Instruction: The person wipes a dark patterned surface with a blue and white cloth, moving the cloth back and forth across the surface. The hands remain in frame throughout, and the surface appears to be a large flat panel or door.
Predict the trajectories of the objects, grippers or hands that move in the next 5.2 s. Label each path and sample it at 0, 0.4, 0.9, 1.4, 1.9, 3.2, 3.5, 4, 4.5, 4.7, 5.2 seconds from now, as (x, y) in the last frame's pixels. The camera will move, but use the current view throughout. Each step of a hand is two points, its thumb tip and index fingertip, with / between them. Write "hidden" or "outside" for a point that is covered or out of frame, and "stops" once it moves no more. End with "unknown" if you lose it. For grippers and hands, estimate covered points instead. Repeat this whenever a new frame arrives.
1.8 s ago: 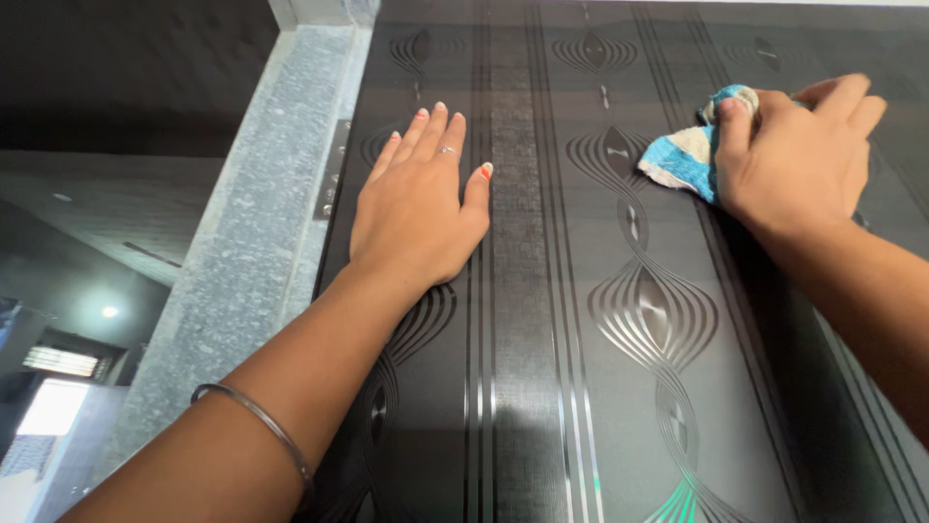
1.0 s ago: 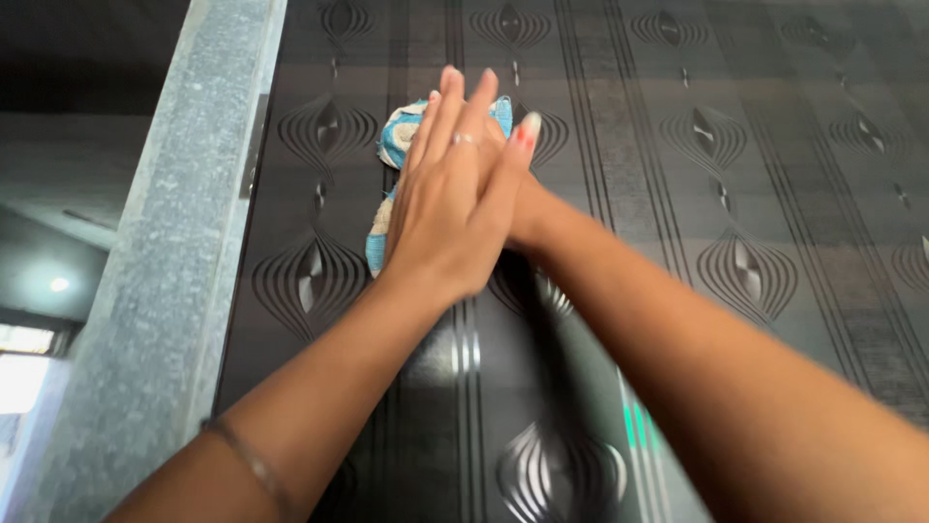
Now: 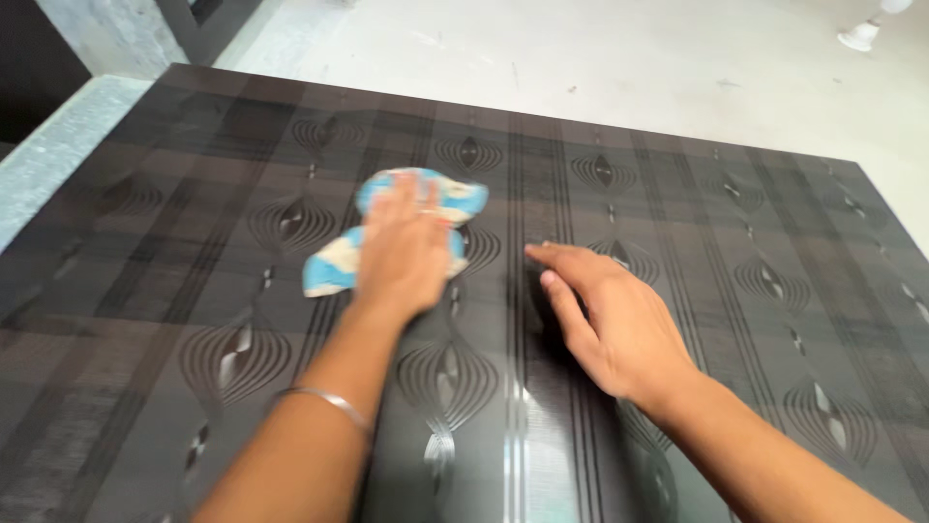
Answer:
blue and white cloth: (392, 225) (523, 183) (601, 172) (539, 184) (778, 161) (867, 233) (724, 230) (578, 190) (803, 172) (693, 172) (599, 151)
left hand: (443, 219)/(426, 182) (483, 127)/(458, 120) (484, 182)/(456, 139) (490, 174)/(465, 137) (547, 174)/(509, 133) (565, 238)/(546, 185) (549, 229)/(535, 186) (545, 207)/(510, 164) (553, 194)/(511, 147) (561, 157)/(507, 127) (583, 162)/(525, 129)
right hand: (552, 278)/(538, 249) (491, 182)/(498, 150) (601, 156)/(611, 150) (515, 178)/(516, 142) (761, 147)/(765, 130) (840, 217)/(868, 191) (696, 213)/(715, 181) (560, 186)/(552, 152) (782, 164)/(779, 137) (677, 160)/(662, 134) (591, 133)/(580, 110)

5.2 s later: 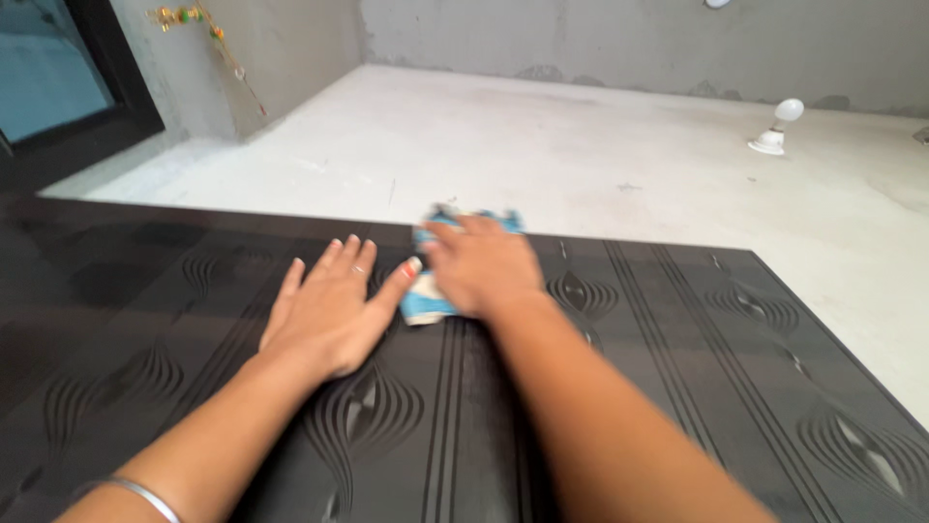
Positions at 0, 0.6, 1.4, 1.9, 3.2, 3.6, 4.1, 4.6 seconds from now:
blue and white cloth: (450, 261) (748, 274) (535, 317) (798, 360) outside (901, 441) (877, 441) outside
left hand: (408, 276)/(361, 243) (404, 271)/(368, 232) (429, 323)/(397, 264) (431, 332)/(398, 276) (453, 376)/(416, 314) (450, 373)/(410, 311) (454, 374)/(417, 313) (452, 388)/(419, 318)
right hand: (427, 243)/(427, 220) (723, 261)/(742, 235) (495, 311)/(504, 265) (771, 345)/(755, 291) (925, 470)/(854, 438) (886, 476)/(819, 452) (866, 471)/(809, 448) (925, 462)/(864, 437)

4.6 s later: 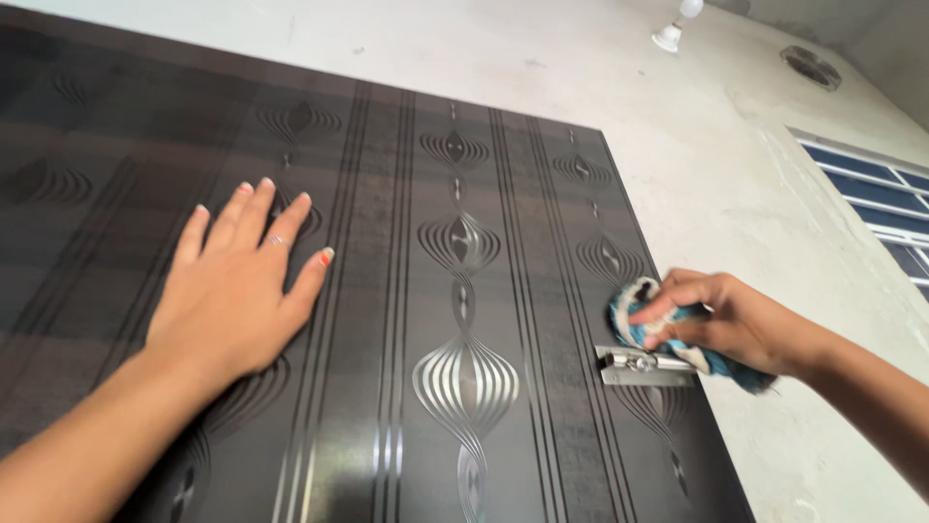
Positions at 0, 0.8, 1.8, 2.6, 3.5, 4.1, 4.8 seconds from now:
blue and white cloth: (671, 328) (609, 279) (534, 241) (161, 194) (74, 84) (137, 116) (59, 125)
left hand: (319, 259)/(294, 193) (329, 248)/(310, 183) (303, 250)/(309, 191) (171, 134)/(177, 75) (83, 78)/outside (146, 108)/(120, 58) (111, 102)/(15, 63)
right hand: (649, 341)/(624, 324) (583, 235)/(591, 212) (532, 194)/(538, 167) (152, 134)/(151, 109) (283, 130)/(300, 133) (287, 133)/(310, 138) (293, 127)/(318, 142)

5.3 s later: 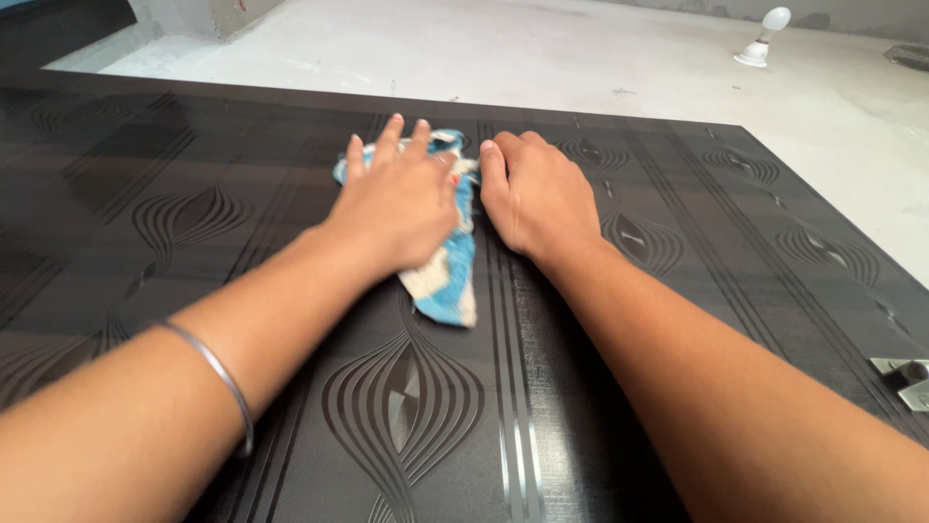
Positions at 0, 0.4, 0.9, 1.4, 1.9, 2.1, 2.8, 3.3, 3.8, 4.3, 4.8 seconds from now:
blue and white cloth: (433, 225) (271, 153) (378, 239) (293, 166) (161, 176) (326, 198) (97, 127) (204, 221) (214, 262) (247, 291) (285, 323)
left hand: (449, 186)/(448, 154) (272, 113)/(265, 116) (460, 242)/(382, 164) (317, 155)/(305, 121) (210, 167)/(187, 125) (362, 192)/(353, 143) (133, 116)/(119, 87) (254, 214)/(228, 161) (258, 255)/(256, 197) (299, 278)/(279, 217) (324, 323)/(346, 258)
right hand: (488, 148)/(497, 166) (498, 165)/(487, 166) (490, 153)/(500, 172) (490, 157)/(503, 183) (463, 184)/(478, 163) (402, 191)/(413, 160) (435, 179)/(446, 151) (410, 239)/(429, 193) (407, 291)/(415, 231) (413, 294)/(416, 237) (413, 301)/(417, 242)

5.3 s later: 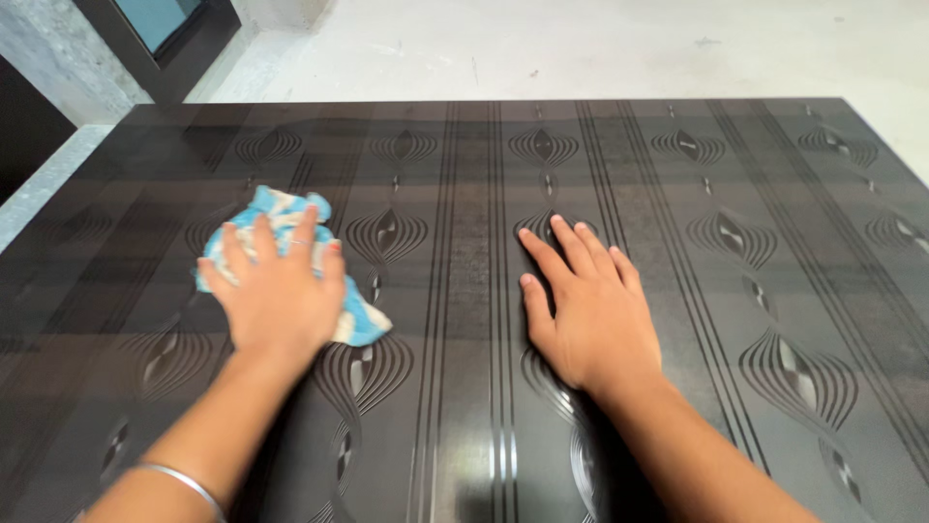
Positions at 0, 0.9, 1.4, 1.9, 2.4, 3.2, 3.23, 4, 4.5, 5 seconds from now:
blue and white cloth: (287, 261) (331, 287) (186, 287) (215, 408) outside (307, 522) outside (137, 434) outside (110, 421)
left hand: (336, 250)/(310, 205) (362, 287)/(366, 231) (241, 281)/(212, 228) (264, 427)/(296, 338) (54, 360)/(51, 292) outside outside (205, 437)/(214, 352) outside (182, 417)/(174, 344)

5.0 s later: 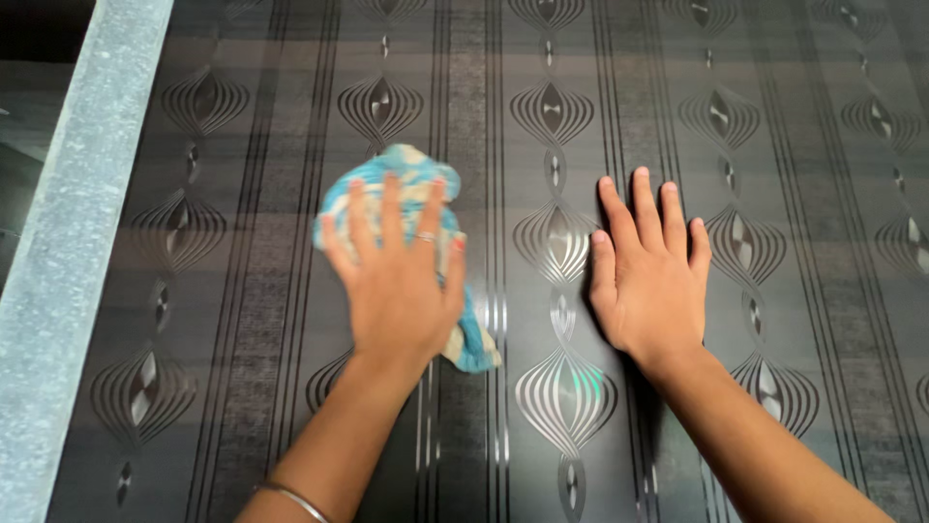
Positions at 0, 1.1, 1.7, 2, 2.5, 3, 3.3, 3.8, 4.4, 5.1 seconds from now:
blue and white cloth: (404, 244) (358, 317) (618, 454) (473, 323) (449, 181) (278, 47) outside (608, 37) outside (596, 11)
left hand: (456, 243)/(436, 186) (416, 322)/(399, 259) outside/(662, 510) (478, 375)/(529, 332) (480, 199)/(488, 139) (317, 45)/outside outside (635, 49)/(650, 8) outside (630, 16)/outside
right hand: (599, 241)/(610, 186) (605, 272)/(601, 210) (708, 284)/(705, 228) (696, 264)/(697, 210) (541, 147)/(536, 88) (577, 54)/(575, 7) (621, 14)/outside (664, 5)/outside (688, 10)/outside (715, 16)/outside

